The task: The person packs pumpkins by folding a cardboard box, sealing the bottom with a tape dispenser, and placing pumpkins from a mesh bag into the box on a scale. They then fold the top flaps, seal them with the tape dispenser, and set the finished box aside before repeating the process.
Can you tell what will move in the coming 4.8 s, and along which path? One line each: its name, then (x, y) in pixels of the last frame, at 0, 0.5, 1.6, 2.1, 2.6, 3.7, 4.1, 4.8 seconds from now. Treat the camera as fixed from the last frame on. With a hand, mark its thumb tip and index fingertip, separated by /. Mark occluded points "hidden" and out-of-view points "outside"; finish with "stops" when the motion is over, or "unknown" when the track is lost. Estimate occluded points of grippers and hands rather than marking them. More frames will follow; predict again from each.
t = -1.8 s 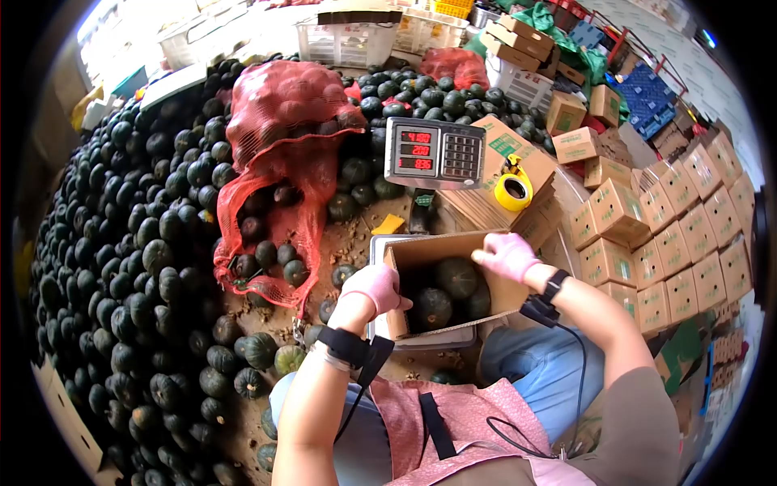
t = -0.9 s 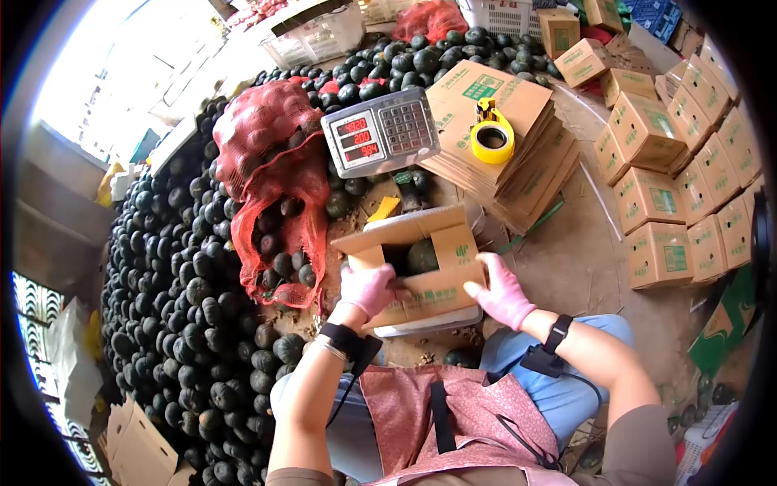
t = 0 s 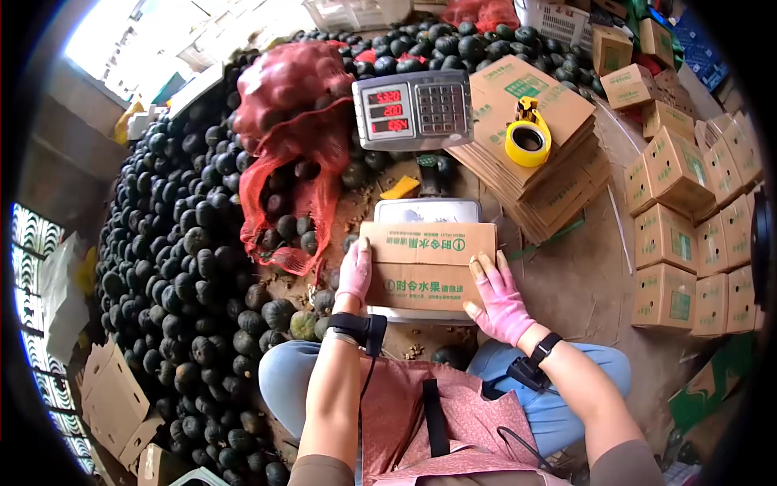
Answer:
cardboard box of pumpkins: (427, 265) (433, 252) (394, 251) (378, 258) (418, 258) (433, 248) (419, 261) (435, 220)
yellow tape dispenser: (527, 136) (527, 136) (449, 257) (395, 245) (395, 240) (541, 276) (489, 299) (473, 225)
left hand: (366, 237)/(361, 232) (395, 209)/(366, 199) (371, 231)/(369, 233) (330, 223)/(336, 233) (372, 244)/(363, 244) (408, 281)/(376, 228) (349, 258)/(374, 264) (400, 274)/(360, 241)
right hand: (468, 302)/(472, 259) (526, 154)/(545, 150) (477, 268)/(444, 248) (433, 251)/(390, 233) (426, 250)/(391, 231) (559, 278)/(538, 272) (500, 298)/(505, 283) (492, 226)/(466, 198)

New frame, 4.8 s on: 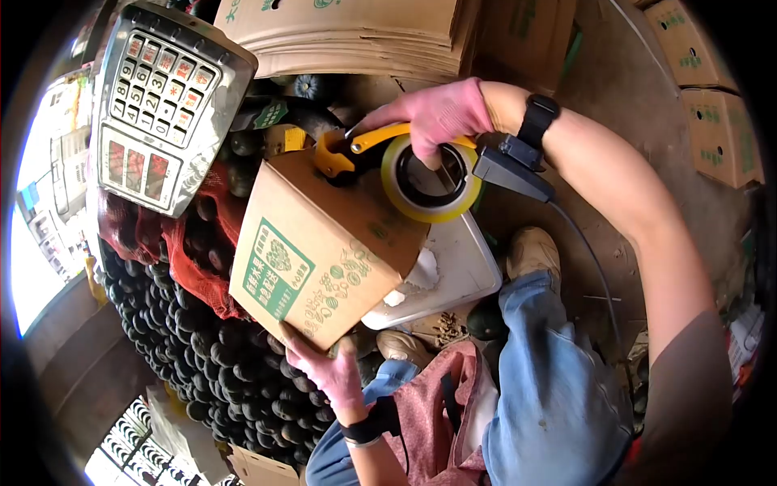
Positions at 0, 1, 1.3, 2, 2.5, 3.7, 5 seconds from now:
cardboard box of pumpkins: (325, 249) (357, 255) (345, 251) (351, 198) (327, 228) (373, 303) (321, 192)
yellow tape dispenser: (407, 168) (499, 275) (496, 265) (525, 284) (504, 295) (463, 321) (396, 181)
left hand: (348, 335)/(277, 324) (418, 296)/(325, 280) (379, 362)/(342, 336) (458, 238)/(351, 173) (396, 158)/(303, 98) (339, 330)/(351, 317) (275, 342)/(207, 322)
right hand: (439, 164)/(361, 135) (515, 274)/(458, 227) (508, 273)/(457, 216) (531, 277)/(476, 230) (533, 294)/(494, 259) (502, 294)/(469, 313) (432, 177)/(356, 149)

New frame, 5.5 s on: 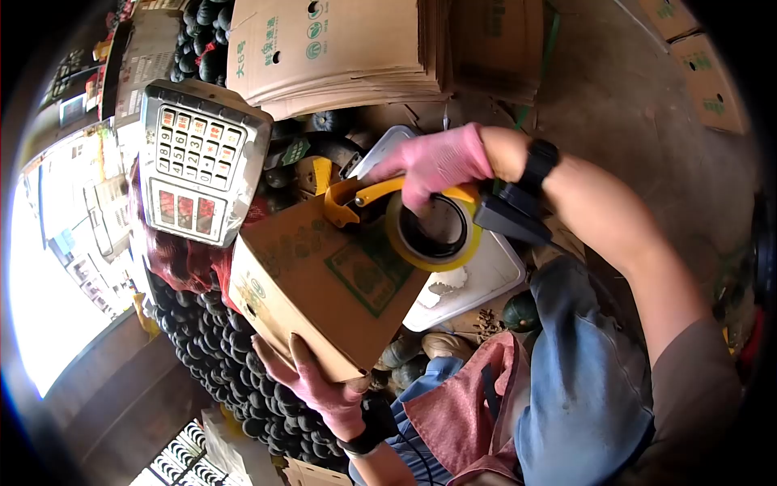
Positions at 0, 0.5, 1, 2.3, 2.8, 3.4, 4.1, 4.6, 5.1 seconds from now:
cardboard box of pumpkins: (328, 282) (335, 270) (334, 264) (605, 147) hidden hidden hidden hidden hidden
yellow tape dispenser: (410, 216) (430, 184) (475, 327) outside outside outside (605, 58) (612, 75) (710, 166)
flattened cardboard box: (325, 43) (325, 43) (325, 43) (325, 43) (325, 43) (325, 43) outside outside hidden
left hand: (376, 371)/(292, 330) (433, 369)/(310, 328) (419, 303)/(282, 279) (682, 388)/(708, 376) (706, 212)/(725, 121) (410, 73)/(343, 56) (439, 41)/(363, 18) outside unknown
right hand: (433, 214)/(384, 194) (449, 171)/(397, 152) (477, 316)/(432, 313) (618, 193)/(574, 203) unknown

